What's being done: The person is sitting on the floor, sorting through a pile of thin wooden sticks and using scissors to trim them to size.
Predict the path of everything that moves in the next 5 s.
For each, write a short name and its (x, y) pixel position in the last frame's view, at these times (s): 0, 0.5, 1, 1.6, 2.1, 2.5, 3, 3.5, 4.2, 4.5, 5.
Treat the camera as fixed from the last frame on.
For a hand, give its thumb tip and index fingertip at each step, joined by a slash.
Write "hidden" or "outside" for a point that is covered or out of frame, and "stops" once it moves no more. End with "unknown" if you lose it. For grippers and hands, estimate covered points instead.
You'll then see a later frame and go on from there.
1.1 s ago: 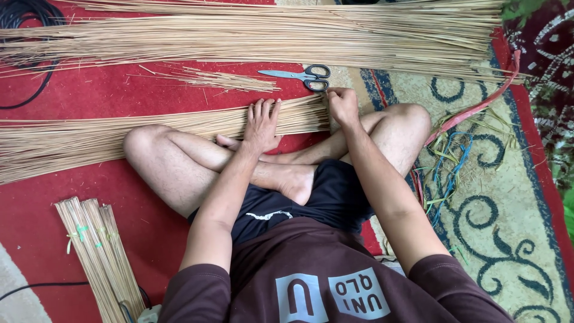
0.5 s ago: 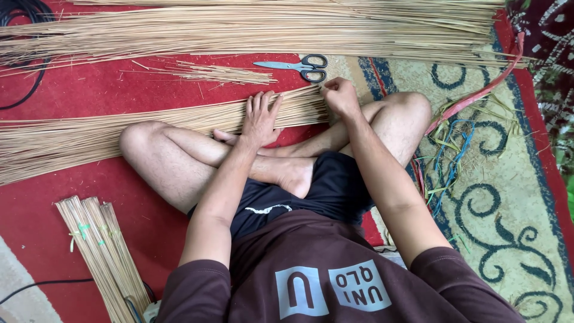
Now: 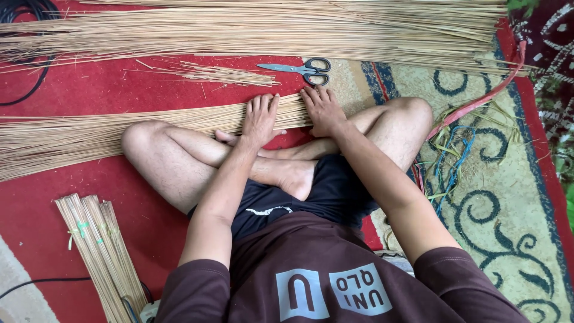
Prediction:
left hand: (281, 134)/(277, 95) (280, 124)/(277, 101) (274, 124)/(266, 100) (274, 131)/(263, 99) (259, 120)/(257, 112) (258, 115)/(257, 111) (263, 115)/(261, 103) (262, 128)/(266, 98) (263, 135)/(273, 97) stops
right hand: (312, 133)/(304, 90) (307, 120)/(308, 102) (301, 112)/(303, 100) (296, 123)/(303, 96) (304, 114)/(310, 102) (304, 111)/(312, 103) (299, 140)/(303, 93) (311, 124)/(303, 94) (311, 129)/(305, 93) (357, 63)/(345, 75) (345, 69)/(330, 83)

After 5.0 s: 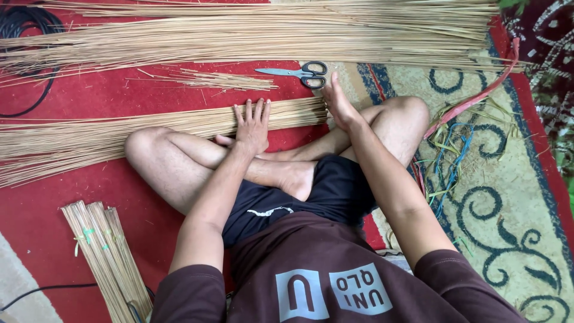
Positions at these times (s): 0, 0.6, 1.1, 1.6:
right hand: (338, 69)/(325, 84) (330, 70)/(338, 82) (335, 73)/(330, 82) (331, 73)/(326, 83)

